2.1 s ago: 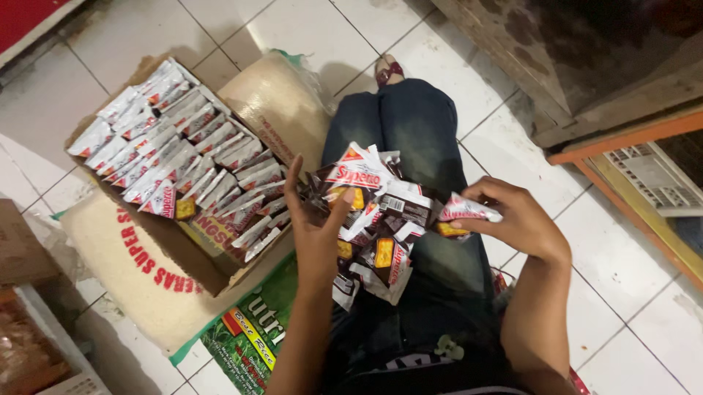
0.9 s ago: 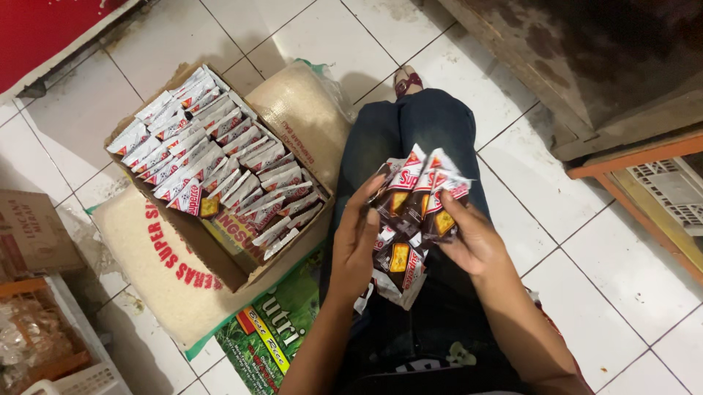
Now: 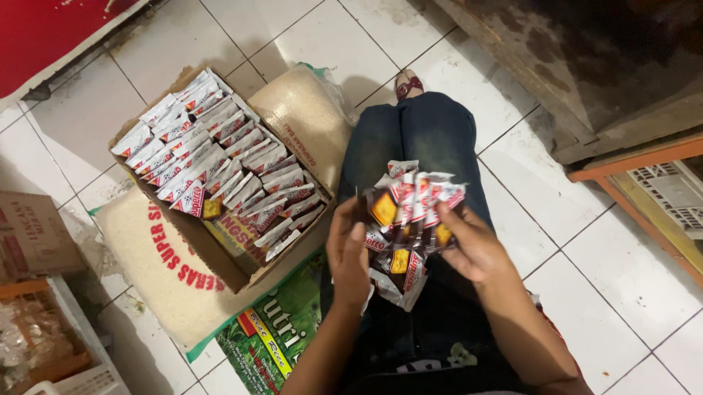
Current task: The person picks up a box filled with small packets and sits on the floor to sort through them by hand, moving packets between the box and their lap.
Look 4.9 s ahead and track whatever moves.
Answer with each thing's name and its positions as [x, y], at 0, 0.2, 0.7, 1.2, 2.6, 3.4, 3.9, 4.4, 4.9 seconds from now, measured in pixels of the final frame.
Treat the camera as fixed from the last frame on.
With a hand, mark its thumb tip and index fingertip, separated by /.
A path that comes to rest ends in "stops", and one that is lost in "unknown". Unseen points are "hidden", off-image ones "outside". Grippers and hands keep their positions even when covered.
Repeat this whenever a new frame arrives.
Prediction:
stack of Superco biscuit packets: [415, 208] [437, 202] [440, 203] [390, 199] [343, 208] [213, 220] [204, 229] [210, 222] [213, 222]
left hand: [367, 225]/[362, 192] [387, 232]/[377, 199] [410, 235]/[401, 193] [416, 218]/[396, 187] [367, 227]/[323, 192] [275, 247]/[169, 234] [256, 241]/[176, 240] [255, 243]/[173, 239] [250, 246]/[189, 232]
right hand: [443, 204]/[426, 198] [462, 195]/[448, 190] [434, 202]/[458, 156] [390, 235]/[419, 173] [376, 247]/[365, 142] [233, 243]/[190, 154] [226, 242]/[156, 213] [205, 215]/[168, 195] [229, 225]/[171, 193]

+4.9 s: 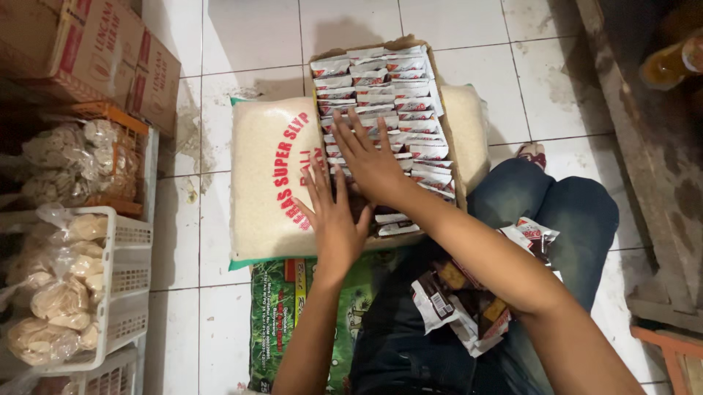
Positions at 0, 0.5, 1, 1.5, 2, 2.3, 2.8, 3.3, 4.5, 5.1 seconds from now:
stack of Superco biscuit packets: hidden hidden [521, 246] [559, 245] [428, 229] [421, 227] [470, 239] [492, 263] [490, 227] [486, 225]
left hand: [371, 209]/[336, 167] [391, 202]/[363, 164] [504, 250]/[514, 226] [511, 257]/[511, 225] [428, 226]/[425, 216] [408, 219]/[414, 213] [446, 228]/[460, 224] [495, 241]/[499, 229] [489, 223]/[486, 214] [476, 225]/[472, 210]
right hand: [356, 180]/[338, 127] [542, 201]/[559, 159] [525, 277]/[528, 245] [575, 262]/[577, 251] [465, 335]/[451, 286] [457, 314]/[443, 293] [523, 273]/[518, 265] [559, 273]/[557, 266] [511, 312]/[506, 303] [538, 266]/[535, 263]

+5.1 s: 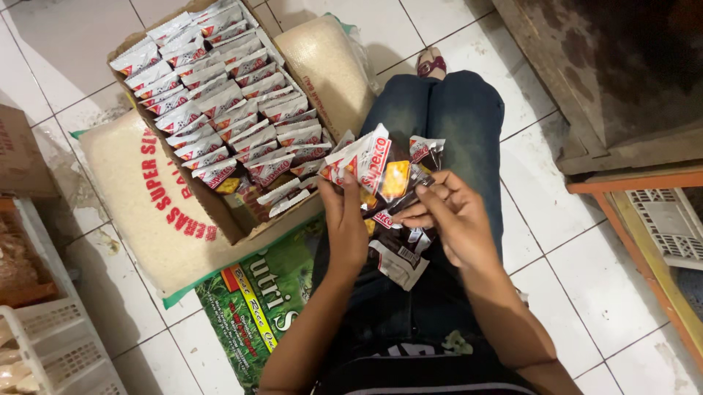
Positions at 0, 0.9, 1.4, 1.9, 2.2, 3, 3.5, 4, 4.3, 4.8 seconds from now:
stack of Superco biscuit packets: [360, 170] [364, 175] [377, 183] [371, 186] [371, 186] [388, 192] [406, 183] [413, 173] [402, 171] [415, 214]
Superco biscuit packet: [425, 154] [426, 158] [424, 162] [425, 161] [448, 159] [395, 195] hidden hidden hidden hidden
left hand: [346, 176]/[345, 160] [369, 177]/[357, 157] [382, 185]/[369, 163] [377, 189]/[364, 166] [372, 187]/[362, 166] [383, 189]/[382, 174] [398, 185]/[390, 163] [448, 205]/[423, 163] [422, 182]/[399, 151] [422, 217]/[429, 197]
right hand: [422, 190]/[420, 187] [427, 172]/[444, 140] [425, 170]/[430, 145] [434, 165]/[437, 155] [472, 158]/[479, 147] [412, 200]/[423, 153] [401, 206]/[429, 152] [401, 203]/[447, 142] [397, 231]/[449, 148] [404, 250]/[450, 155]

